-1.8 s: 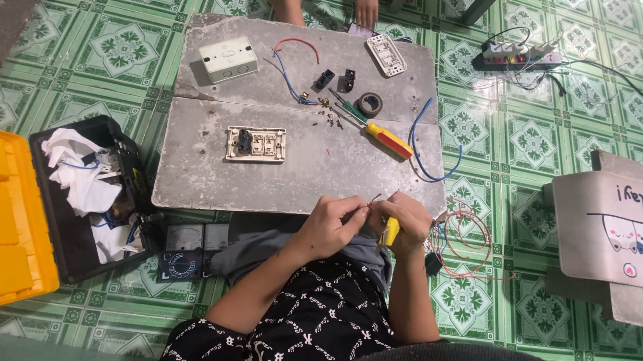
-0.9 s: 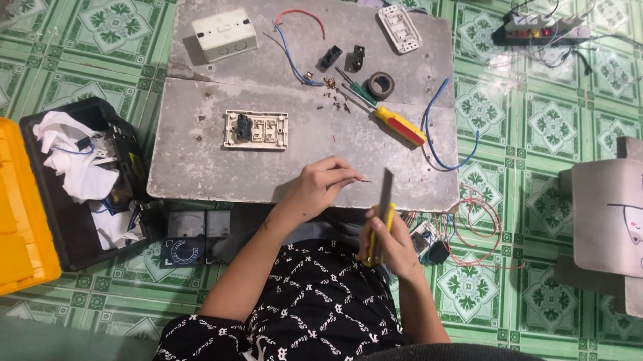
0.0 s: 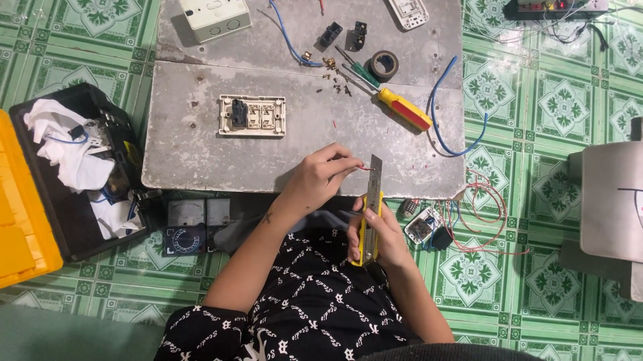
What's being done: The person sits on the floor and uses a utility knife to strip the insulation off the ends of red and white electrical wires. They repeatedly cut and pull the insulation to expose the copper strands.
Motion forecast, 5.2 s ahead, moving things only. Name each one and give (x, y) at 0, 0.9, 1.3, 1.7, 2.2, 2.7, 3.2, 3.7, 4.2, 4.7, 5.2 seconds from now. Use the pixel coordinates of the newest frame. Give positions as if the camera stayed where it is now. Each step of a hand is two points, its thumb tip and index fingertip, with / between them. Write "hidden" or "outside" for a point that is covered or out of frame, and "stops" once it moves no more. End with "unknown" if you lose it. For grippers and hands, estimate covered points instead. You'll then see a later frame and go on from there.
yellow utility knife: (371, 210) (362, 205) (362, 199) (368, 197) (374, 192) (369, 192) (368, 186) (367, 186) (368, 192) (368, 191) (401, 187)
short red wire: (360, 168) (357, 168) (356, 165) (356, 165) (356, 160) (352, 160) (351, 158) (352, 158) (351, 158) (348, 157) (341, 157)
left hand: (357, 165)/(362, 166) (355, 166)/(361, 167) (357, 164)/(360, 162) (358, 166)/(359, 164) (357, 162)/(358, 158) (355, 160)/(357, 159) (354, 159)/(355, 157) (355, 159)/(356, 158) (354, 157)/(355, 159) (354, 156)/(354, 156) (346, 157)/(347, 154)
right hand: (367, 210)/(353, 206) (355, 207)/(348, 201) (357, 205)/(361, 191) (363, 203)/(368, 182) (368, 212)/(381, 175) (367, 208)/(375, 171) (367, 210)/(375, 172) (367, 212)/(375, 173) (366, 221)/(375, 182) (371, 222)/(377, 184) (399, 206)/(402, 171)

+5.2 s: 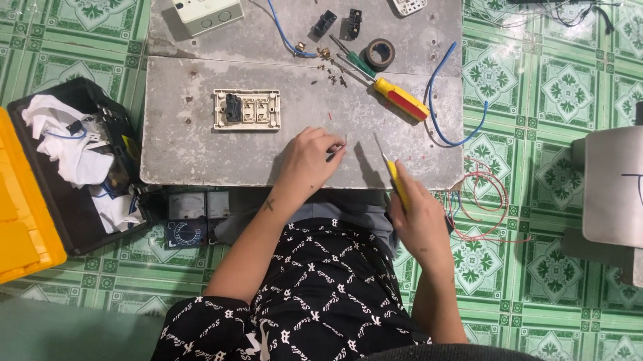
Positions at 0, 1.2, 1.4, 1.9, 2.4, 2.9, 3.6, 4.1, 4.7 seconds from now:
yellow utility knife: (396, 178) (407, 145) stops
short red wire: (337, 149) (319, 135) (318, 136) (331, 139) (335, 143) stops
left hand: (341, 149)/(343, 146) (316, 132)/(320, 127) (326, 142)/(326, 137) (335, 147)/(339, 140) (334, 147)/(344, 142) (337, 142)/(346, 150) (334, 146)/(348, 154) stops
right hand: (394, 197)/(398, 162) (327, 158)/(323, 130) (327, 148)/(326, 132) (344, 139)/(341, 132) (341, 143)/(339, 139) (346, 142)/(345, 141) (345, 145)/(341, 143) (350, 142)/(345, 140) (349, 141)/(346, 129)

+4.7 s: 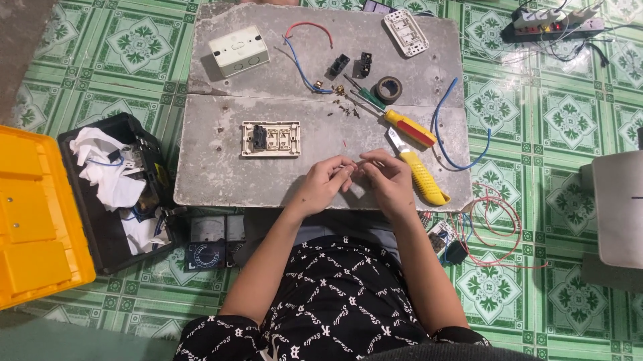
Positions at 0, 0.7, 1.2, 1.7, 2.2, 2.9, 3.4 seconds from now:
short red wire: (356, 164) (354, 166) (356, 167) (354, 168) (356, 167) (342, 166) (340, 167)
left hand: (349, 168)/(359, 174) (350, 169)/(361, 173) (350, 170)/(360, 172) (350, 167)/(360, 168) (346, 172)/(355, 167) (114, 215)/(125, 207) (154, 235)/(150, 216)
right hand: (364, 165)/(361, 154) (362, 168)/(367, 147) (365, 167)/(370, 150) (369, 164)/(374, 157) (370, 163)/(376, 159) (366, 167)/(368, 159) (365, 171)/(364, 171)

